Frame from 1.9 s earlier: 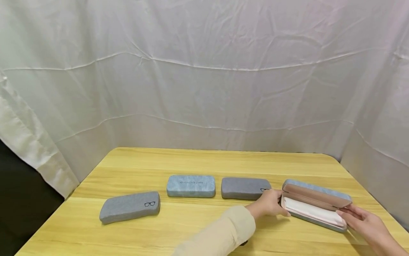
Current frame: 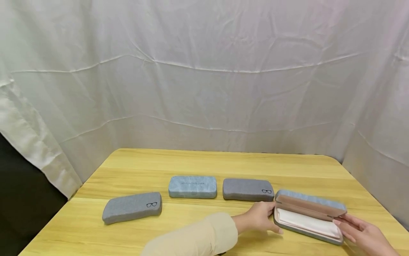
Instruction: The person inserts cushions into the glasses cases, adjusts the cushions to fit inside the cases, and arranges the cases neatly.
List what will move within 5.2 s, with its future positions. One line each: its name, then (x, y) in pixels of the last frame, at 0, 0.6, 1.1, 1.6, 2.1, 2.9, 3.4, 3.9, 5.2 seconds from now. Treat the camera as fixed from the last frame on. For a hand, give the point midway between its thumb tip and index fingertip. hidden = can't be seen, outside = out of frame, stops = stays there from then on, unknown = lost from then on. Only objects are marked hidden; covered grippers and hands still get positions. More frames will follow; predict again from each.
left hand: (283, 214) (275, 216) stops
right hand: (337, 215) (333, 217) (335, 205) (329, 206) (324, 204) (321, 206) (322, 212) (323, 217) unknown

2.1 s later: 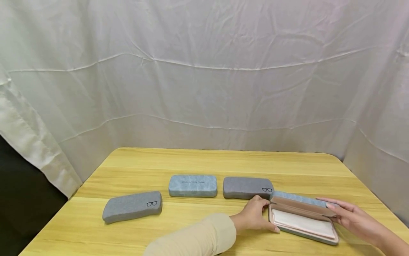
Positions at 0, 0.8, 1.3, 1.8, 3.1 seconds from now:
right hand: (325, 202) (322, 205) (322, 210) (323, 215) unknown

